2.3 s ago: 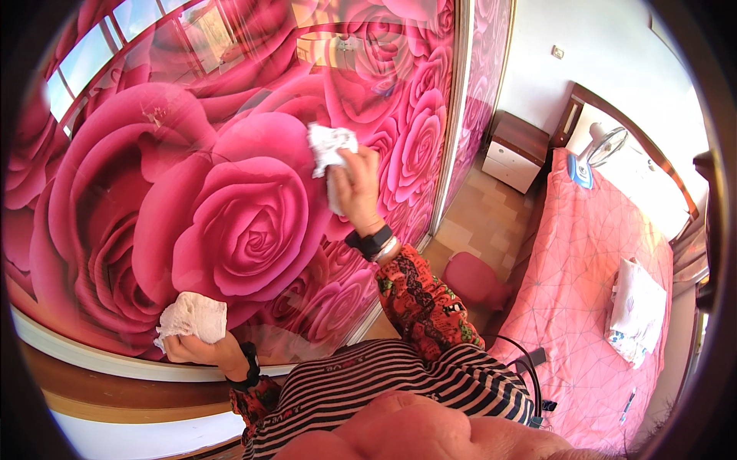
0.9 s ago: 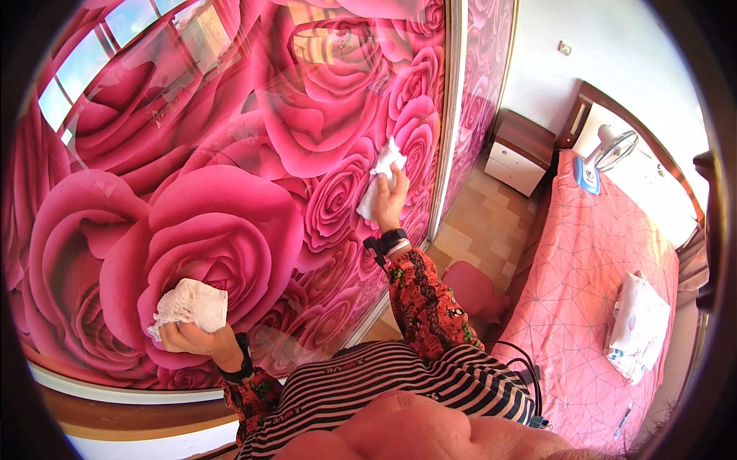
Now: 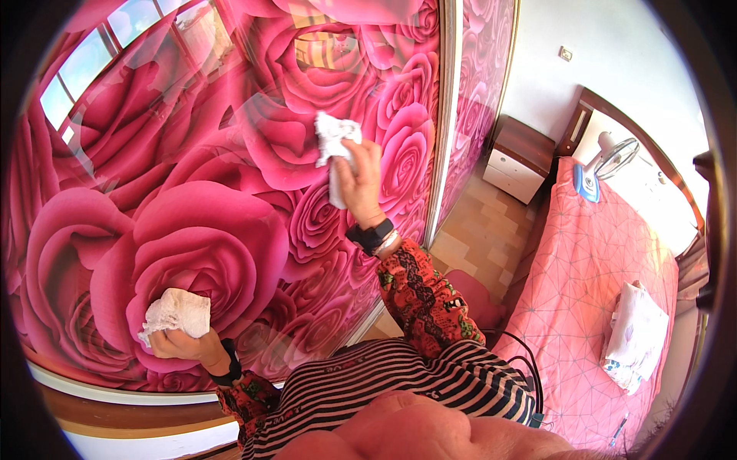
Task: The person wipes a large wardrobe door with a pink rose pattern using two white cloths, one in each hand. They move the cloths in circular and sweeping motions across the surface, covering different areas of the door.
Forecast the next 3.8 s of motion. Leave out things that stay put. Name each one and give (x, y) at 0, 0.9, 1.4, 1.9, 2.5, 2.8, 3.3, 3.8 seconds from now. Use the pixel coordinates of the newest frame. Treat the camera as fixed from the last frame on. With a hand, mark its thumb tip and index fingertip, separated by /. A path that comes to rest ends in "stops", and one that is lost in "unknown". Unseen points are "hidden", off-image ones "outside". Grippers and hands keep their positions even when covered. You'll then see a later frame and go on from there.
white crumpled cloth: (336, 145) (278, 151) (366, 158) (387, 159) (361, 130) (398, 177) (345, 114) (401, 135)
off-white crumpled cloth: (176, 316) (188, 314) (190, 315) (202, 298) (215, 274) (216, 267) (226, 245) (228, 241)
left hand: (179, 302)/(165, 314) (194, 298)/(179, 312) (196, 300)/(178, 318) (208, 283)/(191, 300) (223, 260)/(206, 274) (227, 251)/(207, 264) (238, 232)/(218, 238) (239, 225)/(220, 236)
right hand: (338, 161)/(346, 144) (291, 176)/(295, 153) (362, 168)/(373, 155) (383, 163)/(393, 157) (360, 146)/(369, 130) (395, 178)/(404, 174) (346, 136)/(356, 117) (397, 144)/(406, 135)

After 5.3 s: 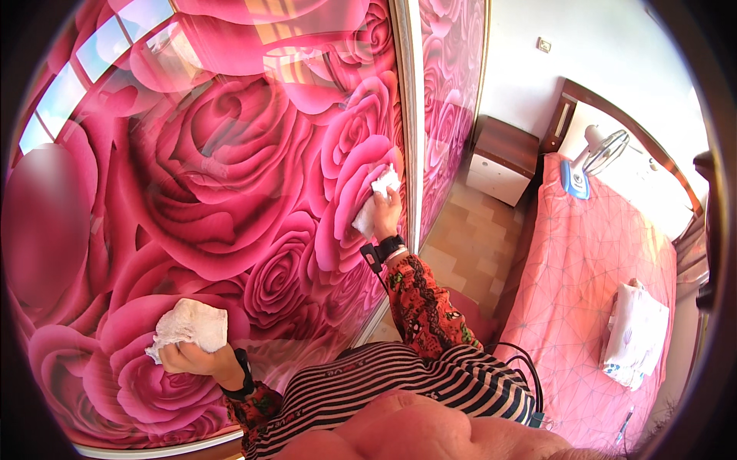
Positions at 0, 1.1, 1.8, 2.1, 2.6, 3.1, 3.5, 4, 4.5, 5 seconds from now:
white crumpled cloth: (380, 191) (389, 189) (346, 73) (391, 128) (390, 160) (324, 144) (380, 200) (329, 179) (342, 198) (353, 233)
off-white crumpled cloth: (190, 327) (204, 302) (205, 302) (205, 303) (208, 300) (210, 303) (201, 322) (170, 362) (162, 369) (165, 368)
left hand: (197, 311)/(181, 325) (210, 285)/(194, 298) (208, 285)/(193, 299) (209, 285)/(192, 301) (213, 282)/(197, 295) (218, 285)/(201, 294) (207, 309)/(192, 318) (172, 347)/(159, 361) (160, 355)/(150, 370) (163, 354)/(153, 372)
right hand: (376, 192)/(383, 186) (385, 188)/(391, 185) (348, 91)/(356, 73) (389, 136)/(397, 126) (385, 162)/(394, 156) (331, 163)/(337, 143) (377, 203)/(386, 198) (326, 197)/(337, 182) (339, 212)/(348, 198) (347, 239)/(358, 231)

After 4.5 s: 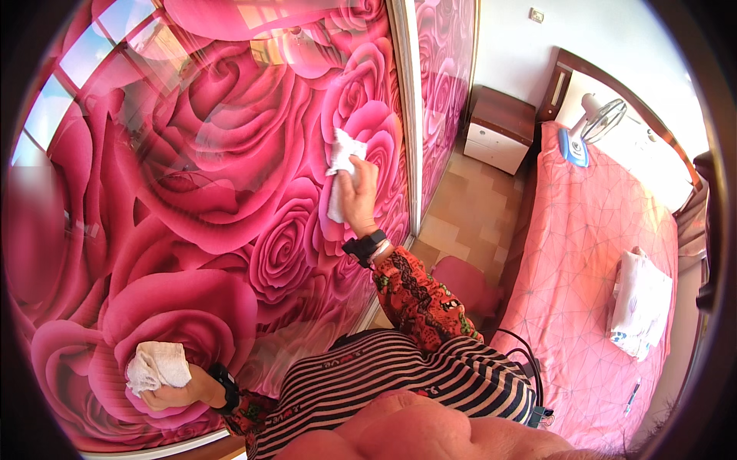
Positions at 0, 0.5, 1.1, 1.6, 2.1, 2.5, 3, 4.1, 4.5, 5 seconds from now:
white crumpled cloth: (344, 161) (355, 200) (311, 207) (355, 185) (349, 161) (371, 183) (383, 110) (425, 83) (429, 96) (403, 37)
off-white crumpled cloth: (159, 366) (162, 364) (164, 362) (208, 283) (231, 245) (228, 257) (230, 269) (241, 238) (314, 148) (352, 87)
left hand: (156, 350)/(146, 368) (160, 348)/(150, 370) (161, 348)/(152, 369) (215, 264)/(198, 280) (236, 232)/(222, 248) (236, 239)/(218, 259) (235, 253)/(214, 270) (240, 223)/(225, 238) (318, 136)/(305, 145) (354, 85)/(346, 82)
right hand: (342, 175)/(351, 160) (350, 207)/(361, 198) (317, 222)/(322, 205) (351, 192)/(360, 181) (350, 174)/(356, 157) (368, 190)/(375, 176) (381, 118)/(388, 104) (423, 87)/(428, 77) (426, 98)/(432, 94) (411, 51)/(414, 35)

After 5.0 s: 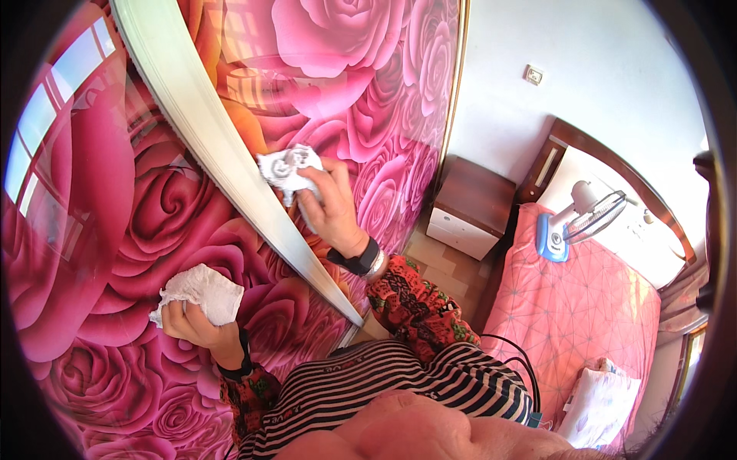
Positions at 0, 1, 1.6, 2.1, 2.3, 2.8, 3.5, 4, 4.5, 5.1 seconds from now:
white crumpled cloth: (290, 172) (315, 153) (380, 178) (319, 129) (266, 146) (382, 158) (301, 118) (383, 135) (337, 111) (376, 122)
off-white crumpled cloth: (201, 294) (199, 290) (199, 291) (211, 288) (218, 283) (227, 273) (225, 256) stops
left hand: (208, 286)/(191, 294) (207, 282)/(193, 297) (207, 282)/(191, 294) (222, 282)/(203, 291) (227, 280)/(209, 286) (235, 270)/(218, 270) (245, 266)/(225, 255) stops
right hand: (304, 192)/(305, 170) (320, 175)/(326, 154) (375, 182)/(382, 174) (320, 155)/(329, 132) (290, 165)/(285, 140) (377, 164)/(384, 155) (315, 141)/(317, 116) (379, 141)/(387, 130) (338, 134)/(346, 113) (374, 132)/(382, 119)

